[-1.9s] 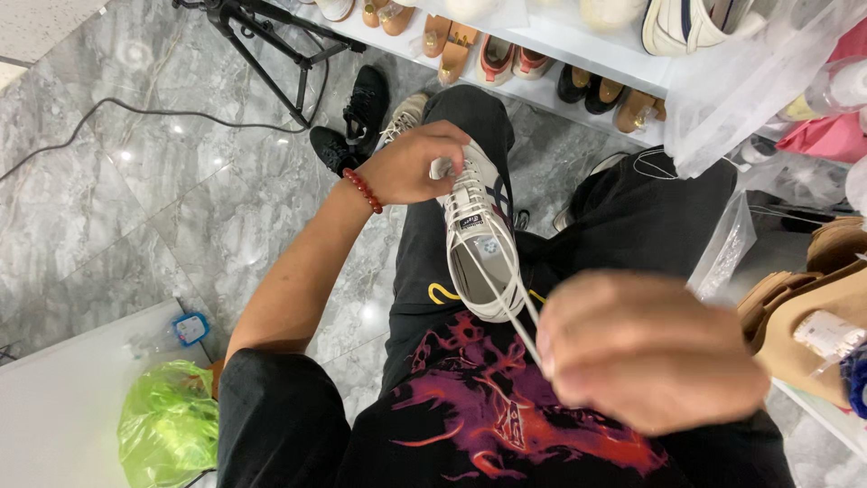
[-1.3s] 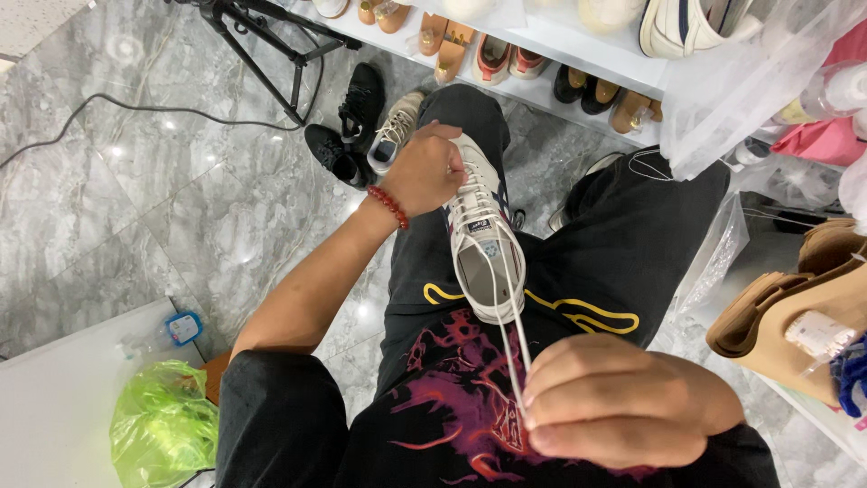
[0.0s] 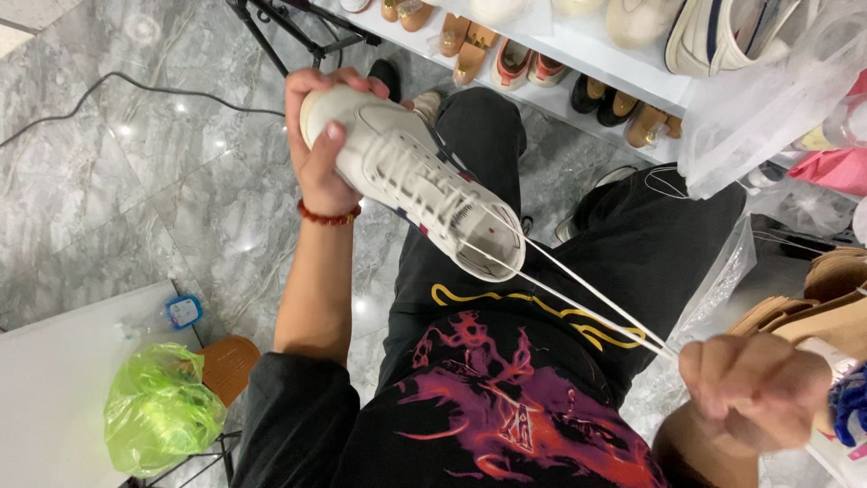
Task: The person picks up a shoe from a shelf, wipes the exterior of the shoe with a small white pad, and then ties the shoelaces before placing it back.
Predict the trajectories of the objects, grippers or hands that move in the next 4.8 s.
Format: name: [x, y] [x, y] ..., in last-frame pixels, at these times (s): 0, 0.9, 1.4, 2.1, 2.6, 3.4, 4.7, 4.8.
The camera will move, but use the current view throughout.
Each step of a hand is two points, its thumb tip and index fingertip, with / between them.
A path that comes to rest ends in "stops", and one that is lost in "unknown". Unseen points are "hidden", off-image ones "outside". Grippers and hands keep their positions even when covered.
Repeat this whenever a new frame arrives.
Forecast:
white sneaker with navy and red stripes: [413, 179] [481, 258] [489, 264] [526, 239] [525, 228] [555, 237] [585, 255] [588, 254]
left hand: [341, 130]/[330, 87] [479, 227]/[471, 167] [490, 226]/[489, 164] [513, 220]/[537, 112] [527, 195]/[546, 101] [571, 211]/[589, 111] [583, 233]/[620, 131] [584, 231]/[618, 129]
right hand: [746, 396]/[762, 400] [510, 279]/[506, 261] [501, 274]/[509, 255] [625, 258]/[635, 258] [674, 336]/[677, 339] [777, 374]/[746, 379] [833, 380]/[815, 375] [841, 380]/[824, 375]

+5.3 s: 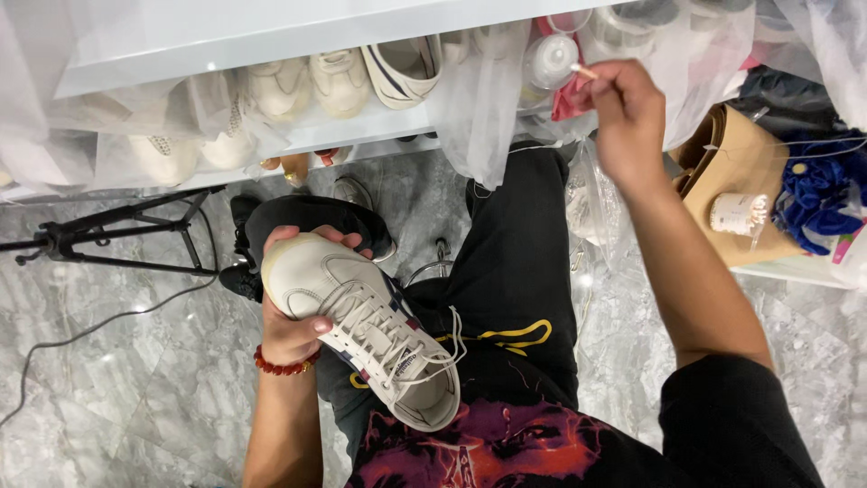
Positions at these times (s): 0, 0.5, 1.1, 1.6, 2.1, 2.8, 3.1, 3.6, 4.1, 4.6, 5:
white sneaker with navy and red stripes: [360, 325] [334, 336] [331, 336] [332, 337] [333, 337] [359, 361] [355, 373] stops
cotton swab: [587, 73] [567, 49] [573, 56] [565, 49] [575, 43] [457, 309] [399, 369] [383, 382] stops
left hand: [333, 323]/[300, 226] [300, 336]/[267, 244] [297, 331]/[264, 241] [298, 333]/[264, 242] [299, 333]/[265, 241] [351, 364]/[284, 249] [366, 384]/[290, 284] [365, 398]/[279, 299] [370, 400]/[280, 306] [366, 400]/[281, 306] [367, 394]/[282, 299]
right hand: [598, 74]/[585, 75] [560, 66]/[564, 47] [563, 76]/[572, 34] [575, 47]/[584, 60] [576, 45]/[584, 46] [472, 305]/[482, 309] [401, 370]/[408, 356] [392, 382]/[389, 370] [388, 379]/[390, 374] [386, 386]/[388, 376] [380, 379]/[385, 374]

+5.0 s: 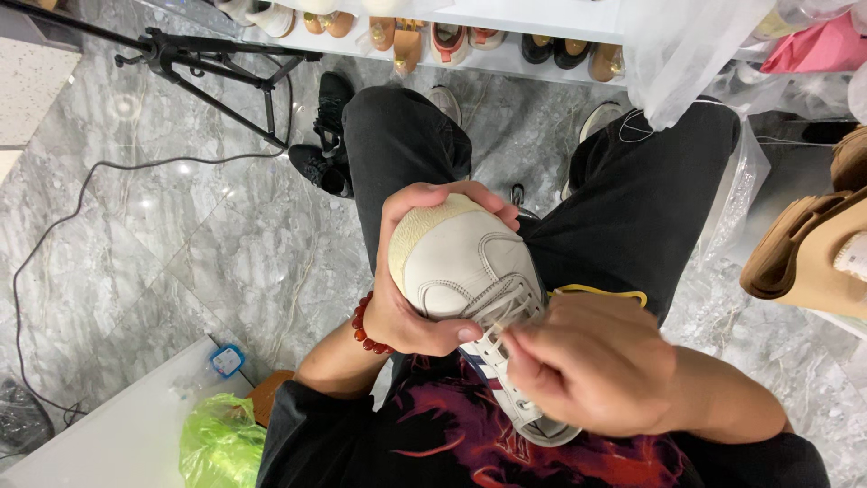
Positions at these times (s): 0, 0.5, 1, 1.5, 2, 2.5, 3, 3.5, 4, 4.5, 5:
white sneaker with navy and red stripes: [480, 310] [480, 310] [481, 322] stops
cotton swab: [504, 329] [510, 327] [508, 345] [520, 336] [518, 338] [524, 324] [533, 313] [521, 332] [548, 329] [535, 324] [509, 335]
left hand: [480, 336]/[439, 199] [479, 335]/[436, 201] [481, 349]/[437, 213] [484, 353]/[438, 217] [487, 355]/[433, 220] [482, 348]/[429, 213] [482, 340]/[430, 207] [479, 346]/[431, 208] [483, 355]/[437, 219] [491, 355]/[430, 224] [478, 342]/[429, 205]
right hand: [505, 327]/[521, 324] [510, 332]/[529, 329] [515, 349]/[537, 345] [526, 341]/[549, 337] [525, 340]/[546, 335] [525, 330]/[543, 327] [527, 318]/[547, 313] [520, 330]/[527, 315] [533, 322]/[552, 314] [528, 322]/[553, 329] [513, 332]/[526, 334]

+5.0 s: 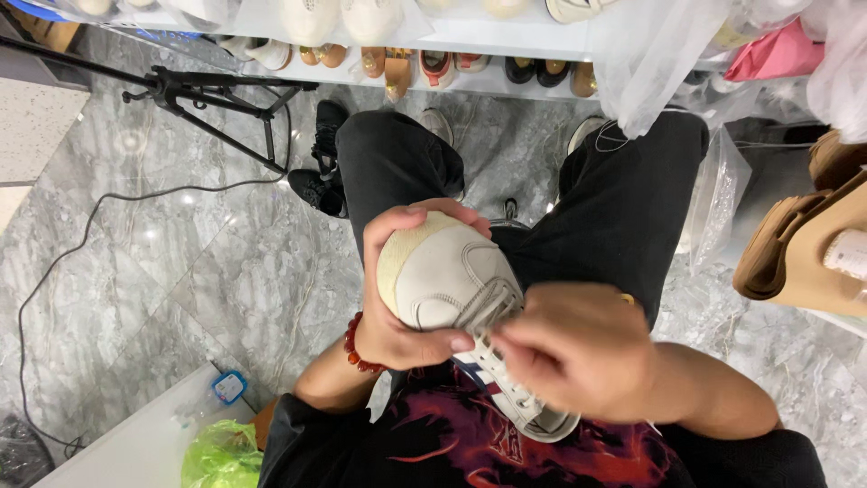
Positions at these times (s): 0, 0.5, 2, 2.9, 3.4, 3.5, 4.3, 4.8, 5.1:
white sneaker with navy and red stripes: [473, 321] [477, 334] [472, 334] [475, 336] [483, 334] [486, 333] [488, 326] stops
cotton swab: [496, 332] [543, 282] [496, 306] [555, 303] [591, 259] [602, 252] [660, 197] [691, 167] [527, 194]
left hand: [467, 341]/[417, 213] [442, 307]/[428, 188] [458, 310]/[440, 194] [450, 309]/[437, 183] [451, 316]/[444, 176] [448, 316]/[450, 173] [422, 278]/[456, 168] [402, 241]/[476, 172] [399, 237]/[474, 173]
right hand: [500, 330]/[512, 331] [559, 274]/[554, 291] [499, 310]/[501, 306] [563, 300]/[569, 292] [594, 282]/[578, 275] [590, 275]/[585, 263] [653, 188]/[696, 172] [687, 198]/[677, 179] [535, 196]/[544, 190]

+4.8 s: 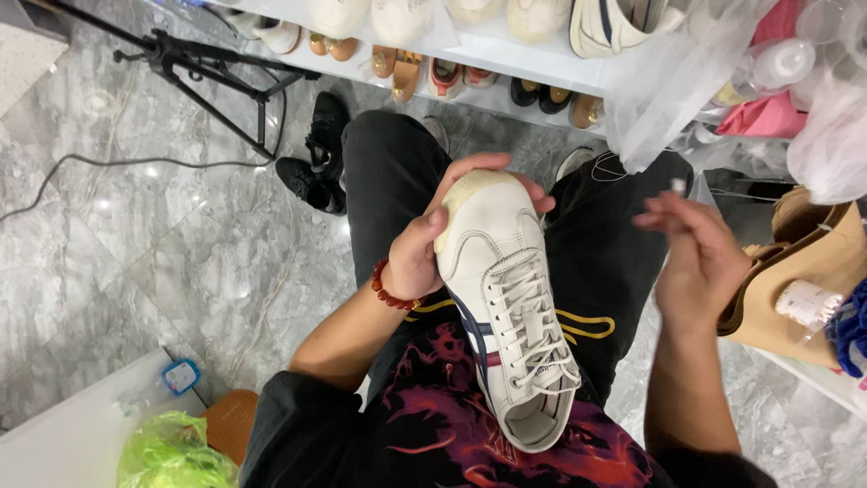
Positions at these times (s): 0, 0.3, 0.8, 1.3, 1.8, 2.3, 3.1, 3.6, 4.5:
cotton swab: [679, 194] [540, 195] [536, 222] [532, 227] [543, 238] [542, 233] [556, 240] [549, 233] [553, 231]
left hand: [434, 212]/[505, 162] [432, 209]/[501, 163] [428, 206]/[498, 155] [435, 219]/[498, 168] [447, 248]/[507, 191] [444, 233]/[502, 183] [448, 245]/[514, 191] [442, 235]/[506, 177] [451, 232]/[508, 179]
right hand: [672, 221]/[666, 203] [546, 198]/[556, 193] [523, 292]/[521, 279] [540, 310]/[529, 284] [545, 344]/[539, 316] [547, 324]/[547, 304] [547, 337]/[550, 315] [535, 320]/[540, 301] [542, 312]/[548, 293]

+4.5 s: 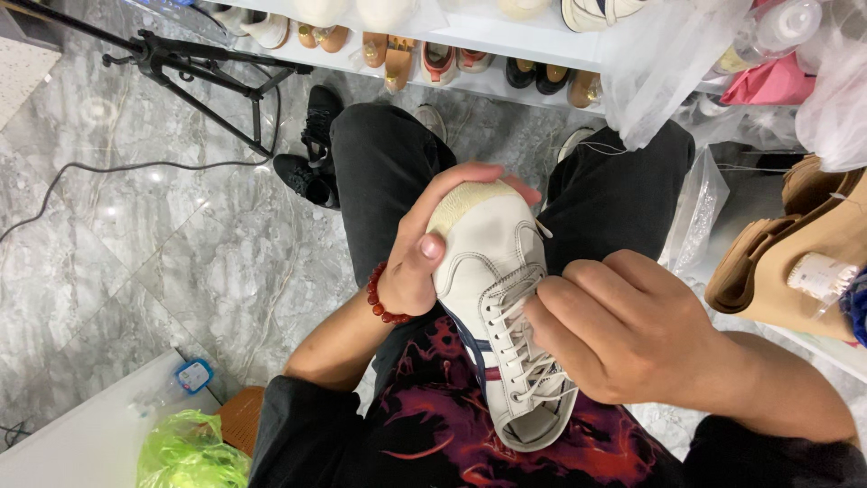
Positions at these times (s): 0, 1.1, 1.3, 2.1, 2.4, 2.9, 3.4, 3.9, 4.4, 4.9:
white sneaker with navy and red stripes: [503, 312] [465, 265] [432, 239] [433, 239] [433, 235] [435, 232] [420, 225] [429, 220] [426, 230] [433, 230]
cotton swab: [543, 229] hidden hidden hidden hidden [354, 161] [415, 123] [475, 86] [534, 49] [525, 46]
left hand: [435, 238]/[496, 175] [382, 184]/[434, 132] [366, 167]/[400, 120] [419, 193]/[409, 152] [411, 191]/[400, 142] [404, 194]/[399, 186] [357, 186]/[360, 175] [423, 194]/[417, 169] [394, 197]/[396, 192] [403, 198]/[398, 198]
right hand: [537, 313]/[541, 293] [480, 251]/[485, 240] [440, 222]/[444, 212] [456, 217]/[417, 195] [447, 199]/[395, 183] [425, 183]/[410, 166] [421, 189]/[412, 168] [520, 113]/[517, 108] [544, 56]/[547, 46] [425, 204]/[424, 195]

